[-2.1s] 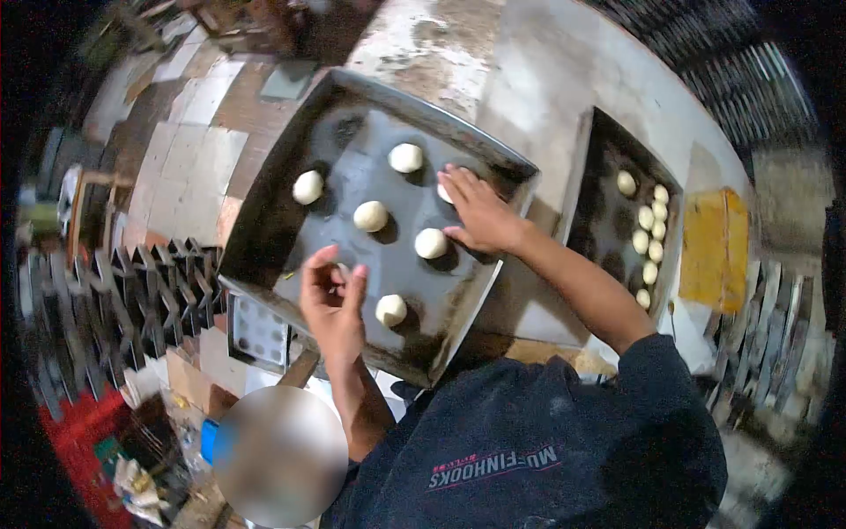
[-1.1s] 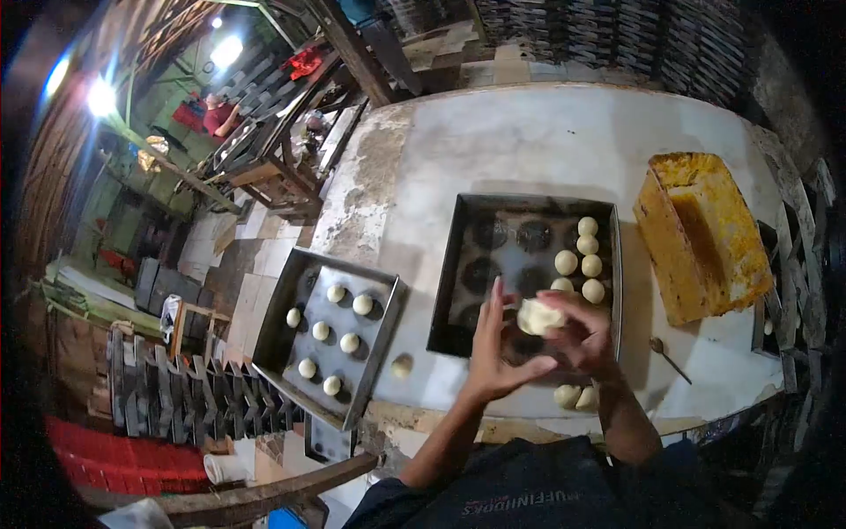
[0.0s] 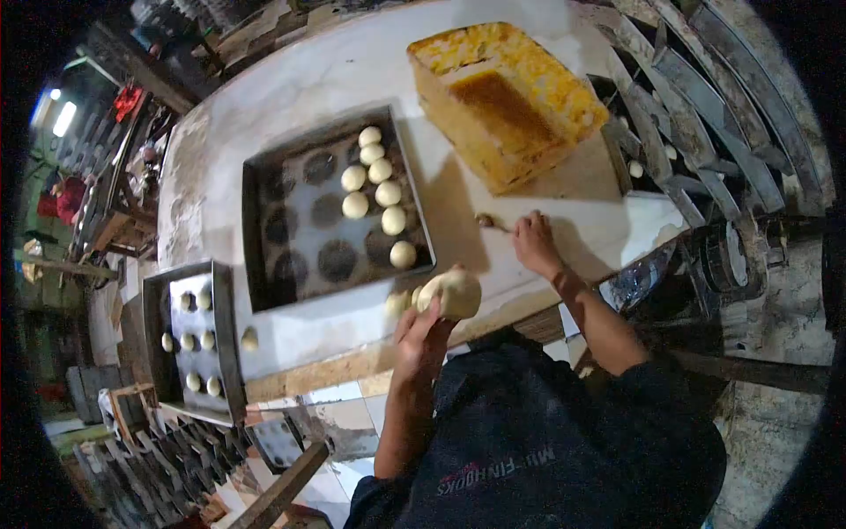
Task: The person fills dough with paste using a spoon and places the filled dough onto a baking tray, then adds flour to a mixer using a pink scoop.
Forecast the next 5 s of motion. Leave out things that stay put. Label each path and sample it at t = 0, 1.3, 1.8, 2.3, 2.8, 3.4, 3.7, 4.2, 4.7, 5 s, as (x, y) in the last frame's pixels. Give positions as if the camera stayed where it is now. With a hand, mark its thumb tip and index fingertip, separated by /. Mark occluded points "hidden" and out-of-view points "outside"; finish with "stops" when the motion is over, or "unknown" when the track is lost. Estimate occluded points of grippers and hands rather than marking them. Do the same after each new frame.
metal spoon: (502, 227) (491, 94) (499, 221) (501, 237) stops
dough ball: (451, 295) (446, 139) (436, 228) (320, 382) (260, 467) (154, 405) (173, 413) (172, 383) stops
left hand: (428, 299)/(443, 284) (432, 127)/(430, 130) (414, 224)/(425, 215) (345, 410)/(298, 377) (277, 470)/(236, 458) (151, 411)/(135, 392) (166, 391)/(169, 399) (174, 439)/(170, 436) (179, 454)/(178, 456) (171, 450)/(171, 454)
right hand: (517, 230)/(522, 227) (509, 91)/(506, 103) (511, 241)/(507, 226) (335, 405)/(328, 390) (268, 486)/(250, 469) (157, 406)/(145, 400) (151, 404)/(144, 397) (173, 387)/(166, 389) (175, 392)/(173, 391) (166, 391)/(166, 390)

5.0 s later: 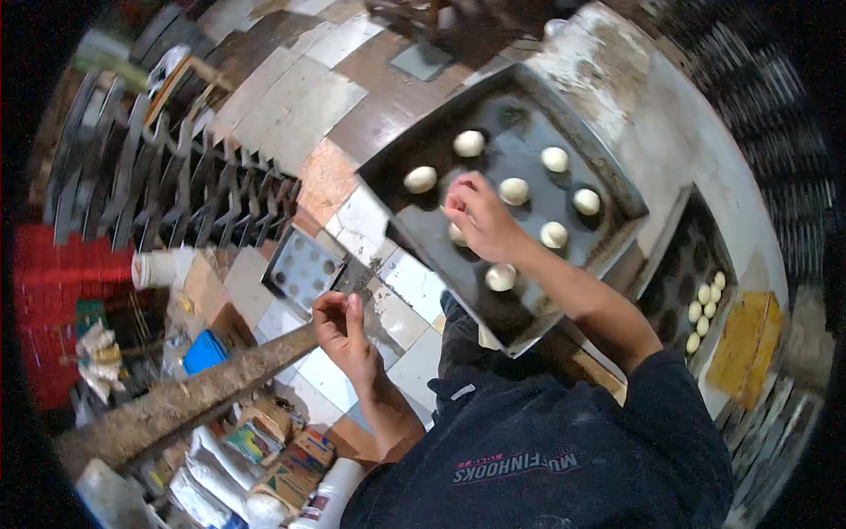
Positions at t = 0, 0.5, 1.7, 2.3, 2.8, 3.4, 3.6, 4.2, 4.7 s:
metal spoon: (689, 399) (689, 399) (689, 399) (689, 399) (713, 407) (725, 392) (729, 387) (737, 405) (698, 395)
dough ball: (661, 389) (661, 389) (664, 474) (698, 442) (723, 388) (726, 373) (730, 371) (744, 401) (720, 396)
left hand: (356, 296)/(344, 297) (684, 387)/(687, 381) (662, 481)/(666, 462) (697, 441)/(696, 435) (727, 391)/(723, 377) (731, 373)/(721, 360) (735, 371)/(728, 357) (750, 395)/(745, 391) (726, 394)/(723, 385)
right hand: (458, 215)/(458, 214) (600, 471)/(597, 465) (664, 499)/(688, 479) (713, 433)/(709, 424) (716, 417)/(717, 415) (749, 367)/(747, 367) (741, 388)/(739, 389) (745, 417)/(746, 410) (702, 407)/(705, 400)

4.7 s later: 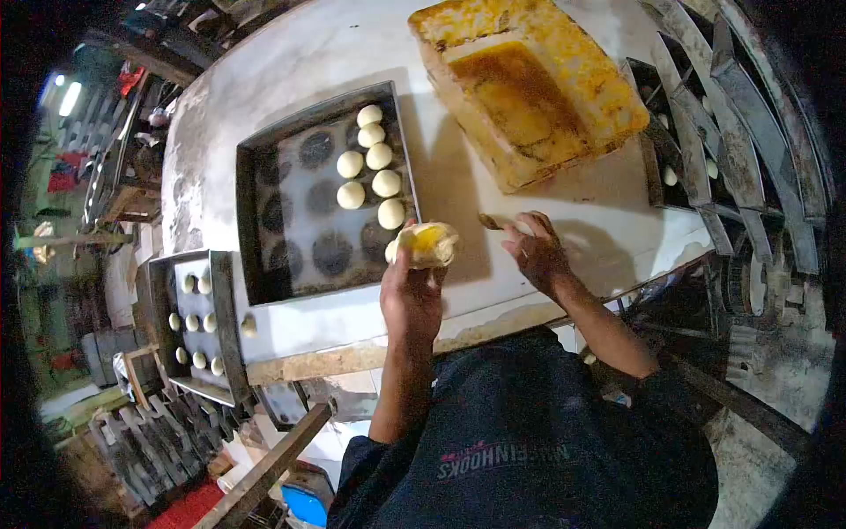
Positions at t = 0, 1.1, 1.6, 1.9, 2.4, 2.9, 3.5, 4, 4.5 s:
dough ball: (427, 245) (238, 471) (163, 416) (179, 380) (157, 294) (172, 285) stops
left hand: (397, 250)/(416, 227) (235, 484)/(225, 459) (165, 424)/(137, 390) (174, 360)/(176, 370) (171, 376)/(166, 369) (163, 360)/(156, 358) (216, 281)/(205, 275) (222, 313)/(210, 306) (191, 371)/(183, 368)
right hand: (508, 246)/(505, 230) (237, 477)/(221, 470) (172, 418)/(157, 410) (158, 377)/(154, 368) (155, 309)/(152, 300) (134, 309)/(123, 298) (597, 159)/(583, 142) (586, 161)/(582, 150) (564, 123)/(567, 119)

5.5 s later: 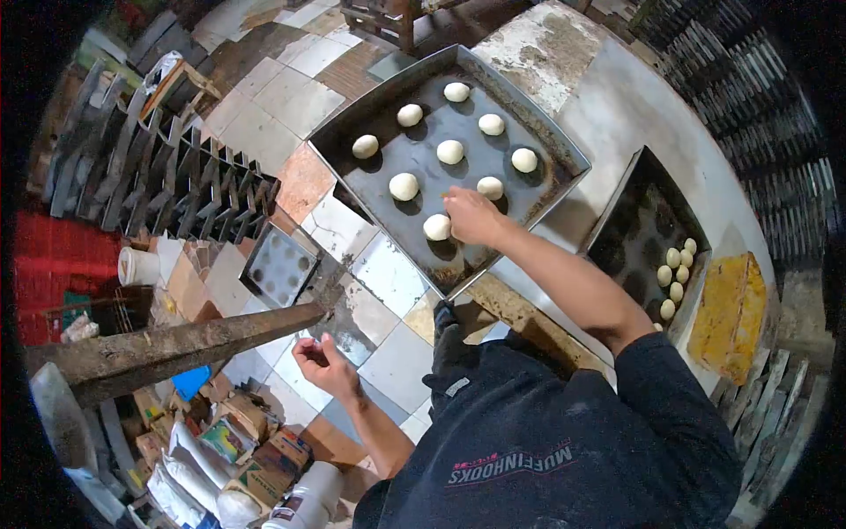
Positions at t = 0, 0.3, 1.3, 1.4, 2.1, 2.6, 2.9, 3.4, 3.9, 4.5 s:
metal spoon: (673, 376) (673, 376) (673, 376) (673, 376) (673, 376) (738, 369) (737, 352) (735, 326) (700, 374) (676, 372)
dough ball: (655, 333) (655, 333) (694, 360) (683, 384) (655, 399) (680, 360) (693, 358) (708, 338) (689, 355) (661, 386)
left hand: (324, 334)/(313, 340) (475, 280)/(467, 273) (718, 381)/(728, 355) (708, 398)/(716, 383) (678, 404)/(676, 405) (707, 364)/(700, 361) (723, 359)/(710, 340) (736, 343)/(727, 329) (714, 354)/(710, 352) (676, 424)/(685, 394)
right hand: (457, 218)/(454, 210) (575, 274)/(585, 274) (718, 392)/(731, 374) (716, 411)/(726, 392) (693, 390)/(688, 383) (736, 383)/(738, 377) (729, 345)/(728, 342) (738, 335)/(733, 337) (699, 391)/(710, 374) (688, 426)/(695, 414)

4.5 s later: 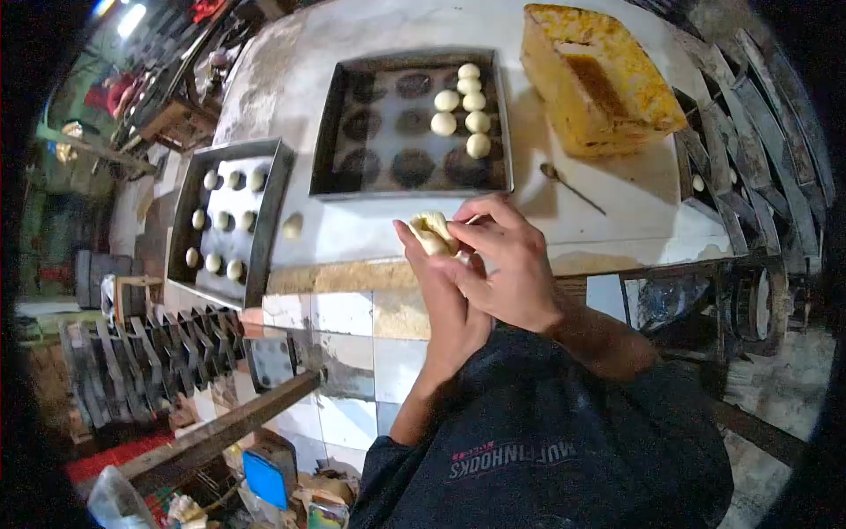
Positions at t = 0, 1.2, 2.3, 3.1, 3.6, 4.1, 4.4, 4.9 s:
metal spoon: (571, 188) (571, 188) (571, 188) (571, 188) (571, 188) (567, 184) (604, 130) (552, 62)
dough ball: (432, 234) (449, 193) (353, 164) stops
dough ball: (485, 227) (485, 227) (485, 227) (504, 184) (474, 272) (526, 216) (499, 184) (497, 151)
left hand: (475, 263)/(404, 224) (511, 149)/(410, 109) (377, 225)/(375, 216) (558, 175)/(510, 134) (494, 284)/(495, 274) (532, 202)/(540, 195) (515, 157)/(517, 155) (515, 115)/(495, 114)
right hand: (447, 257)/(455, 230) (490, 161)/(488, 132) (337, 147)/(321, 123) (558, 191)/(550, 143) (485, 254)/(478, 250) (578, 191)/(583, 183) (625, 138)/(621, 128) (575, 71)/(574, 75)

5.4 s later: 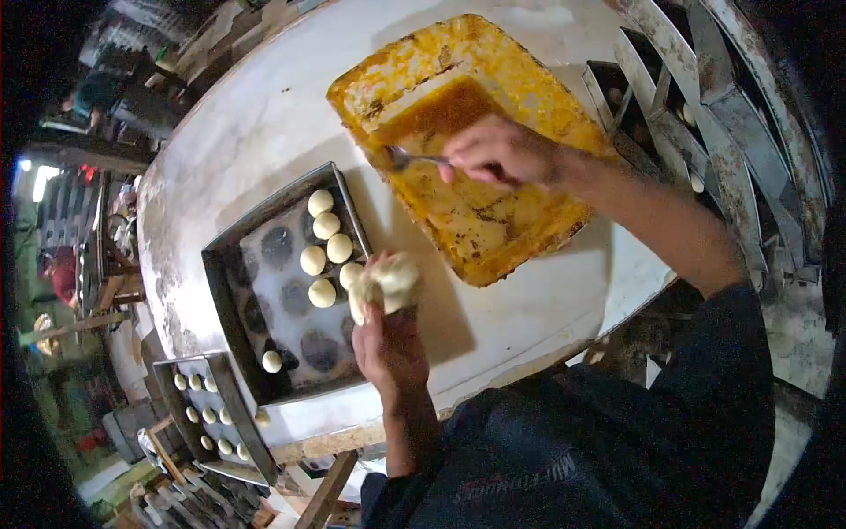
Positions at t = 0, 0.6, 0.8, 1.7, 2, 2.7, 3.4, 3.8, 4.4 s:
metal spoon: (423, 159) (469, 303) (455, 324) stops
dough ball: (387, 287) (403, 371) (388, 419) (365, 512) (361, 487) (300, 410) (252, 313) stops
dough ball: (321, 292) (321, 292) (321, 292) (321, 292) (321, 292) (321, 292) (321, 292) (326, 293) (425, 461)
left hand: (364, 303)/(371, 265) (378, 401)/(388, 371) (380, 458)/(370, 426) outside/(337, 527) outside/(366, 522) (292, 399)/(287, 394) (238, 397)/(231, 392) (333, 305)/(315, 300) (434, 487)/(406, 465)
right hand: (455, 164)/(453, 185) (491, 321)/(475, 303) (418, 442)/(412, 422) outside outside (257, 438)/(246, 429) (229, 351)/(210, 324) (368, 349)/(372, 332) (432, 497)/(419, 477)

